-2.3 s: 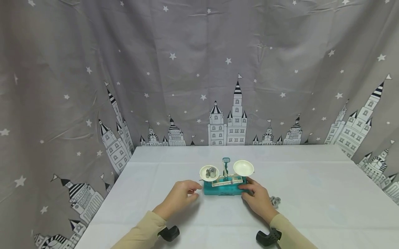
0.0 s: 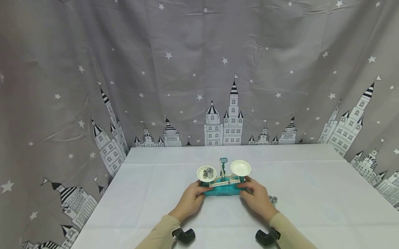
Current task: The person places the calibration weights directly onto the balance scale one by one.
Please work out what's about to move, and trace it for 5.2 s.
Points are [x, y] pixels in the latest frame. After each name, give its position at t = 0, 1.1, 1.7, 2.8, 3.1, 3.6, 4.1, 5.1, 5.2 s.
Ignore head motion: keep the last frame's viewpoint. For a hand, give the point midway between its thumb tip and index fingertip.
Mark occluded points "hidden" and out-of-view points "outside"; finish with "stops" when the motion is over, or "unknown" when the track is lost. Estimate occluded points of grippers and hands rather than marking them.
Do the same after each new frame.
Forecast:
small metal calibration weight: [275, 199] [275, 199] [275, 199] [275, 197] [275, 197] [275, 195] [275, 196] [276, 191] [276, 191]
right hand: [232, 189] [270, 189] [266, 196] [268, 194] [267, 194] [267, 194] [267, 195] [268, 190] [268, 189]

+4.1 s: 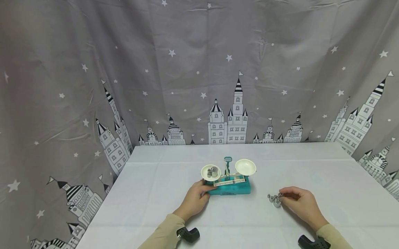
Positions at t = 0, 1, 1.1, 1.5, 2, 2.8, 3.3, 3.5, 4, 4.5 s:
small metal calibration weight: [281, 196] [282, 190] [281, 190] [277, 183] [261, 163] [244, 161] [240, 165] stops
right hand: [272, 194] [274, 189] [273, 188] [269, 181] [253, 162] [235, 161] [232, 164] stops

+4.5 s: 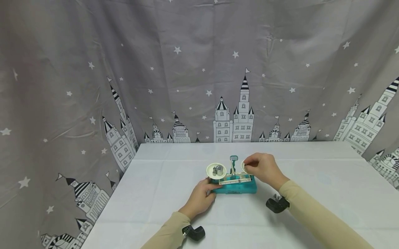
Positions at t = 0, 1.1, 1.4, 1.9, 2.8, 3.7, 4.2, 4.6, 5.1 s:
right hand: [238, 166] [278, 175] [280, 186] [277, 194] [271, 200] [274, 197] stops

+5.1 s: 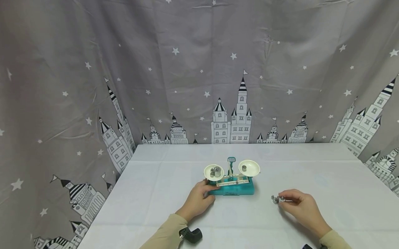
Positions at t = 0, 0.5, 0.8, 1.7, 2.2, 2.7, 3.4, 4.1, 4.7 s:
larger metal calibration weight: [281, 199] [281, 197] [280, 194] [264, 166] [254, 162] [250, 162] [248, 163] stops
right hand: [271, 199] [272, 196] [271, 192] [255, 166] [245, 161] [242, 162] [240, 162] [239, 165] [239, 165]

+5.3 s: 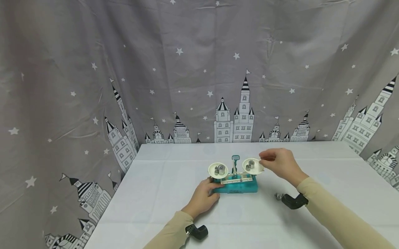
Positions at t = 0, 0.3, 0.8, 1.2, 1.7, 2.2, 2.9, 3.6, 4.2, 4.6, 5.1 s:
right hand: [253, 160] [267, 166] [277, 181] [276, 191] [274, 195] [272, 195] [272, 195] [272, 194] [274, 189] stops

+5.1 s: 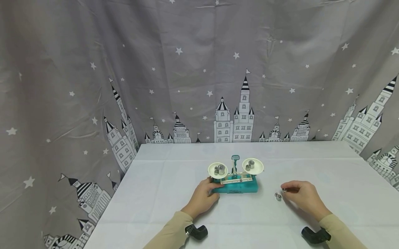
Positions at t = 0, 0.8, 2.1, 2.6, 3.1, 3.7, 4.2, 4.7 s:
small metal calibration weight: [284, 190] [286, 186] [275, 171] [264, 164] [255, 164] [252, 165] stops
right hand: [275, 191] [276, 187] [266, 170] [256, 165] [247, 164] [245, 165] stops

